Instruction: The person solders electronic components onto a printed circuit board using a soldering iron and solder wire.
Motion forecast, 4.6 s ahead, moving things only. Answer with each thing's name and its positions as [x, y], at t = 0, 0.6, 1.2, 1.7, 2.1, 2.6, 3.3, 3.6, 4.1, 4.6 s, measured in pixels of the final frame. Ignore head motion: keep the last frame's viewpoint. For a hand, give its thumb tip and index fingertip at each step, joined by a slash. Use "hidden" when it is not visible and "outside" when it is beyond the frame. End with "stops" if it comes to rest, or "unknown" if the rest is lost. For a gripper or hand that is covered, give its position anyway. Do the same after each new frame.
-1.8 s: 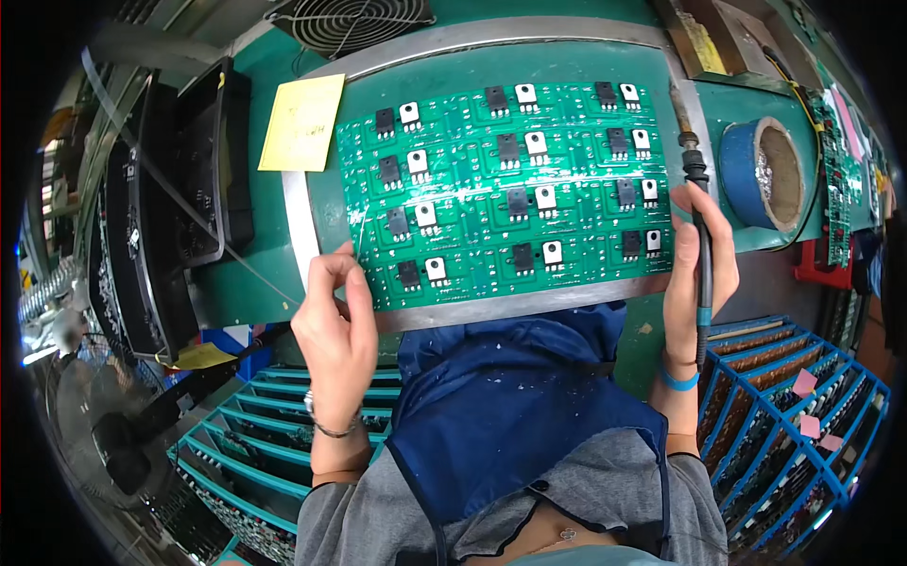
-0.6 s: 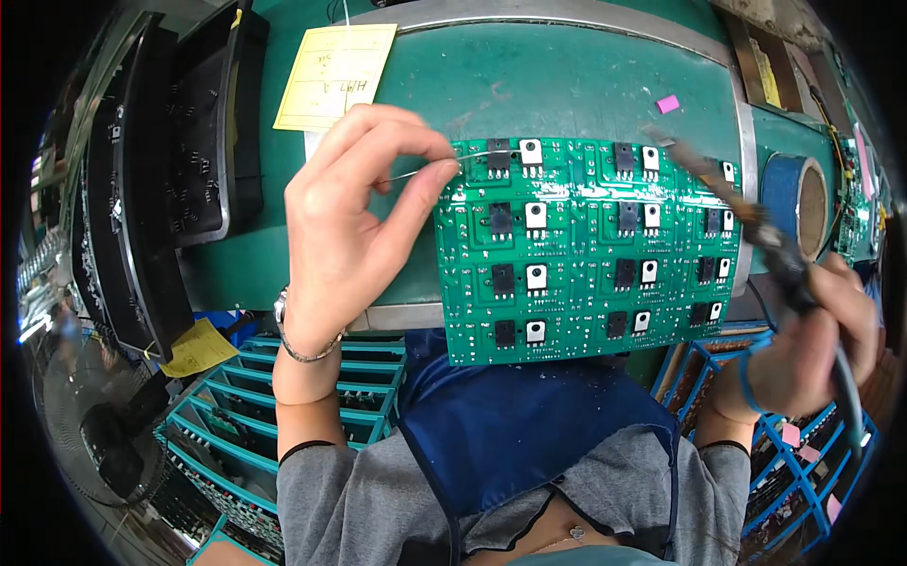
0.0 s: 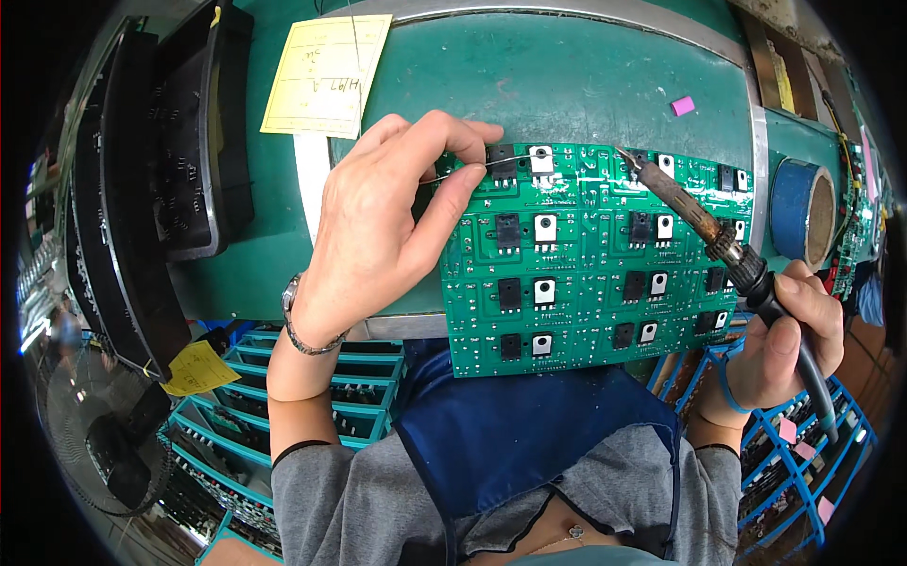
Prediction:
soldering iron: [755, 283] [735, 295] [650, 300] [633, 301] [628, 302] [641, 296] [673, 308] [685, 296] [675, 288] [663, 289]
solder wire: [432, 180] [406, 185] [421, 203] [422, 207] [429, 205] [431, 207] [419, 203] [451, 220] [464, 212] [464, 211]
left hand: [467, 177]/[465, 165] [442, 182]/[438, 172] [433, 204]/[432, 187] [432, 206]/[430, 190] [435, 207]/[434, 191] [428, 205]/[435, 191] [429, 202]/[425, 182] [465, 217]/[471, 197] [474, 213]/[477, 192] [472, 213]/[475, 192]
right hand: [782, 332]/[789, 273] [722, 367]/[769, 301] [633, 332]/[641, 300] [631, 313]/[622, 301] [624, 320]/[622, 307] [620, 339]/[639, 288] [662, 356]/[686, 308] [673, 345]/[702, 293] [660, 332]/[683, 282] [662, 328]/[671, 295]

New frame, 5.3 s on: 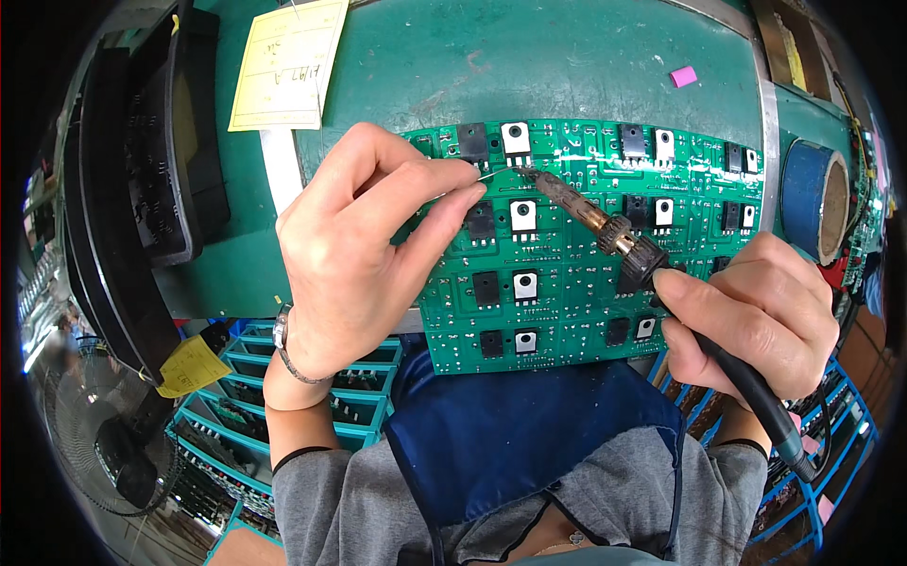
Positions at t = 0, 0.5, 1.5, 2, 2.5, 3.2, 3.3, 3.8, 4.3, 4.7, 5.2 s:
soldering iron: [663, 283] [695, 317] [666, 283] [658, 288] [657, 289] [676, 309] [684, 327] [631, 381] [612, 362] stops
solder wire: [446, 191] [427, 346] [432, 186] [440, 185] [428, 187] [419, 193] [402, 217] [410, 275] [411, 267] [410, 268] [418, 264]
left hand: [455, 195]/[460, 169] [487, 377]/[502, 358] [452, 185]/[449, 169] [457, 181]/[455, 164] [444, 185]/[443, 167] [442, 195]/[435, 177] [432, 218]/[424, 198] [425, 274]/[417, 259] [429, 262]/[422, 247] [426, 264]/[418, 248] [435, 260]/[431, 244]
right hand: [658, 327]/[669, 287] [677, 366]/[705, 315] [660, 316]/[683, 267] [653, 332]/[671, 287] [650, 331]/[668, 286] [660, 361]/[693, 309] [661, 385]/[695, 334] [619, 421]/[634, 390] [601, 397]/[614, 368] [601, 386]/[608, 373] [603, 387]/[605, 376]

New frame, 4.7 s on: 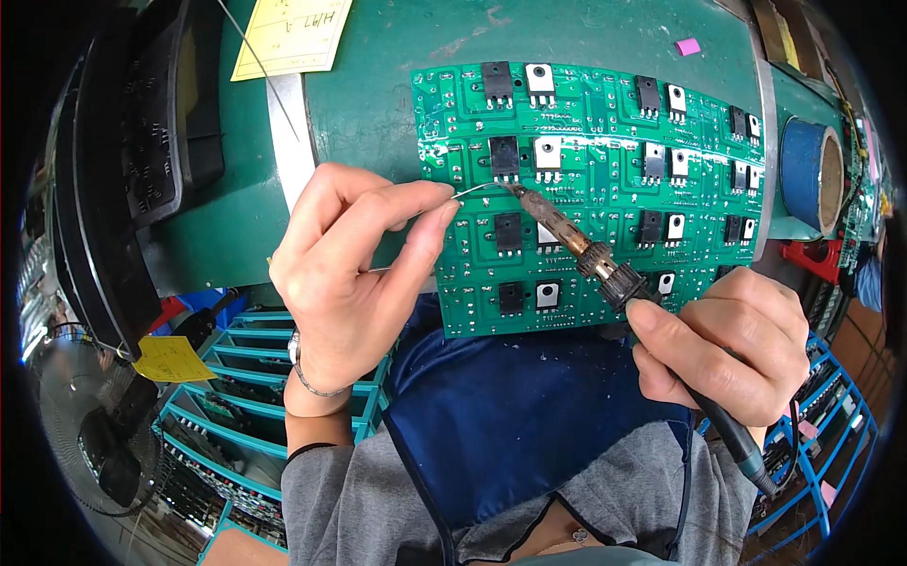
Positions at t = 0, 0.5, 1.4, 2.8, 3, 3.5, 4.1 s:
soldering iron: [639, 307] [640, 308] [681, 314] [673, 304] [673, 307] [679, 311] [662, 380]
solder wire: [422, 212] [431, 209] [478, 201] [485, 199] [484, 199] [466, 302] [434, 320]
left hand: [439, 210]/[433, 189] [448, 208]/[447, 185] [481, 207]/[483, 184] [488, 201]/[496, 179] [487, 201]/[496, 179] [474, 314]/[478, 281] [448, 323]/[443, 307]
right hand: [633, 336]/[647, 313] [634, 338]/[644, 316] [671, 349]/[692, 313] [664, 346]/[687, 304] [663, 347]/[686, 305] [668, 353]/[691, 314] [647, 409]/[664, 389]

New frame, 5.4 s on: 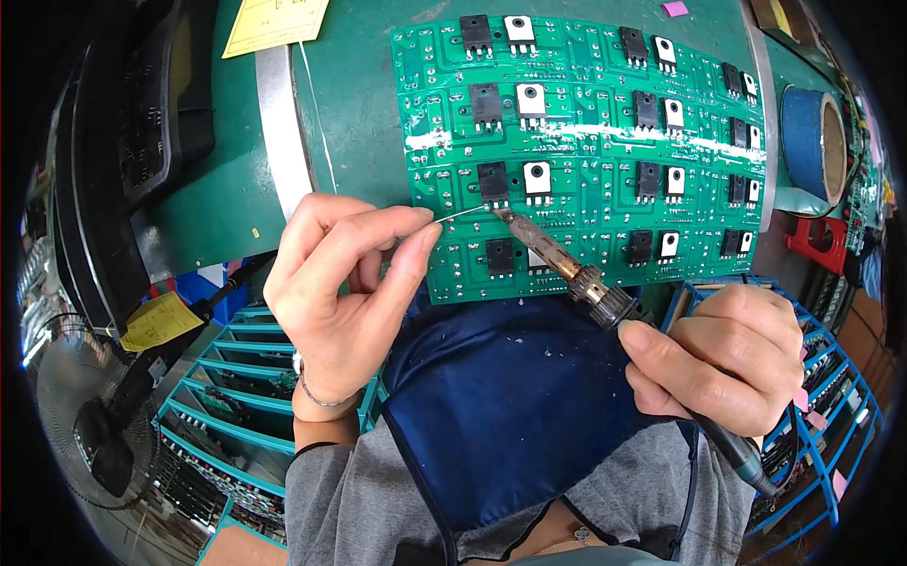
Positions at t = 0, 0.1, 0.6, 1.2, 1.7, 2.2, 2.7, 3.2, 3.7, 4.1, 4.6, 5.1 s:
soldering iron: [633, 330] [633, 331] [635, 329] [637, 328] [637, 327] [635, 329] [639, 332] [682, 337] [671, 324] [669, 321] [668, 323] [723, 331]
solder wire: [414, 232] [416, 234] [431, 227] [424, 220] [439, 205] [442, 207] [440, 202] [451, 219] [469, 232] [480, 227] [490, 226] [394, 242]
left hand: [428, 233]/[418, 213] [429, 232]/[421, 214] [443, 227]/[438, 208] [444, 205]/[456, 156] [444, 200]/[470, 159] [445, 203]/[475, 161] [445, 199]/[471, 156] [454, 226]/[455, 203] [472, 234]/[487, 202] [477, 232]/[494, 200] [484, 229]/[501, 199] [414, 245]/[414, 228]
right hand: [627, 362]/[634, 336] [628, 362]/[636, 336] [629, 359]/[640, 334] [637, 353]/[638, 335] [639, 352]/[638, 332] [639, 353]/[635, 336] [637, 365]/[646, 340] [667, 373]/[681, 349] [664, 360]/[677, 331] [663, 360]/[675, 329] [661, 360]/[674, 329] [697, 380]/[730, 336]

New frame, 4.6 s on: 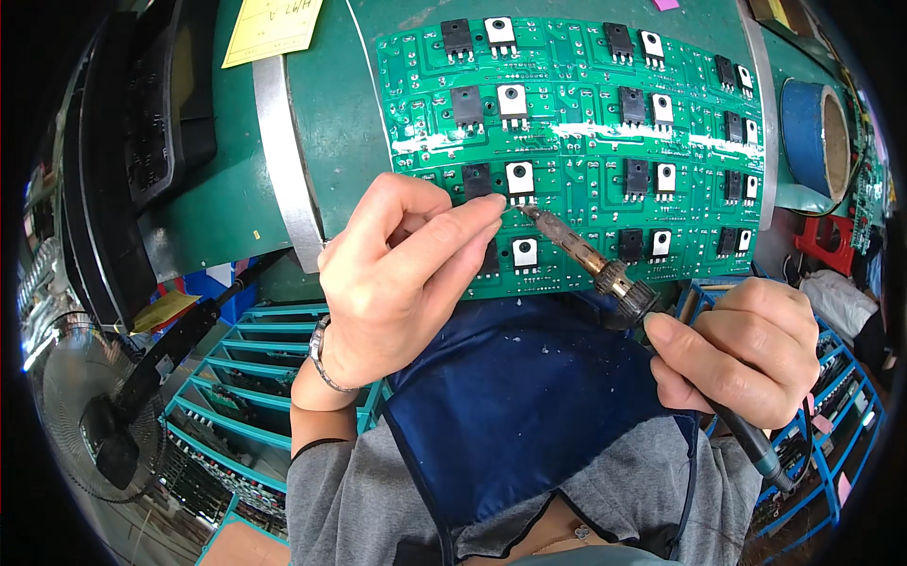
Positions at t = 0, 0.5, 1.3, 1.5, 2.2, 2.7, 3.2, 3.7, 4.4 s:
green printed circuit board: [599, 143] [599, 143] [625, 145] [630, 77] [628, 36] stops
soldering iron: [656, 321] [715, 330] [789, 192] [796, 134] [786, 210] [683, 273] [662, 277] stops
solder wire: [479, 225] [386, 241] [372, 194] [386, 107] [431, 171] [441, 191] [454, 178] [451, 178] [440, 169]
left hand: [474, 228]/[487, 198] [405, 244]/[404, 227] [396, 195]/[398, 194] [419, 113]/[418, 111] [453, 169]/[457, 144] [469, 191]/[470, 165] [472, 179]/[473, 153] [472, 180]/[474, 152] [470, 164]/[476, 126]
right hand: [651, 358]/[661, 327] [689, 380]/[721, 335] [810, 230]/[797, 179] [819, 161]/[809, 117] [809, 256]/[810, 192] [666, 311]/[681, 275] [654, 301]/[665, 278] stops

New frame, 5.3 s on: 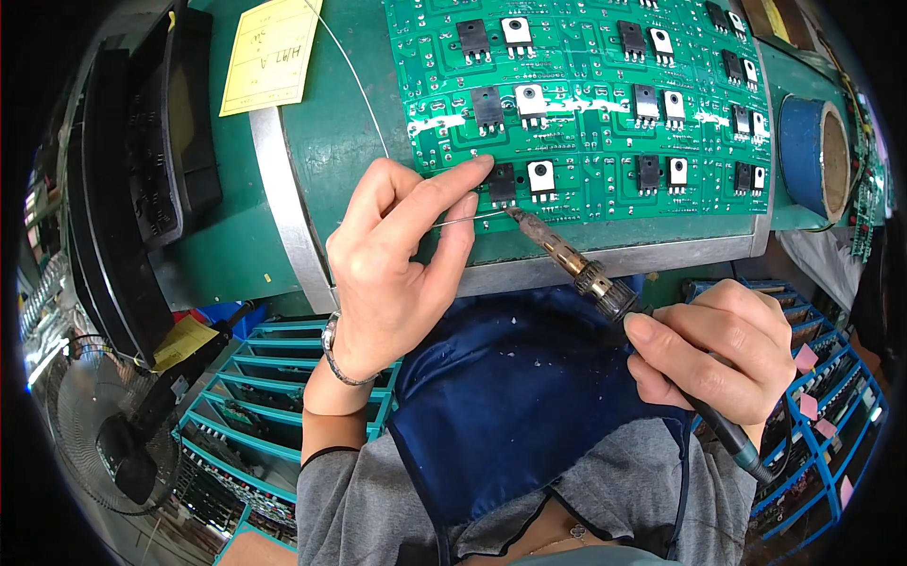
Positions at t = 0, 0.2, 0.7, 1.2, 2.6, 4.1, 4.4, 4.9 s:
soldering iron: [633, 320] [638, 325] [667, 328] [671, 322] [661, 315] [739, 268] [769, 302] [727, 333]
solder wire: [445, 224] [440, 218] [442, 227] [466, 239] [466, 230] [277, 264] [391, 301] [511, 252]
left hand: [456, 208]/[478, 160] [456, 210]/[472, 160] [460, 229]/[464, 209] [483, 235]/[487, 210] [476, 236]/[481, 207] [373, 286]/[369, 276] [433, 296]/[428, 281] [534, 239]/[544, 221]
right hand: [630, 348]/[637, 326] [631, 355]/[640, 335] [656, 365]/[669, 340] [660, 355]/[673, 330] [657, 351]/[671, 318] [729, 257]/[729, 226] [762, 316]/[775, 281] [712, 352]/[733, 332]

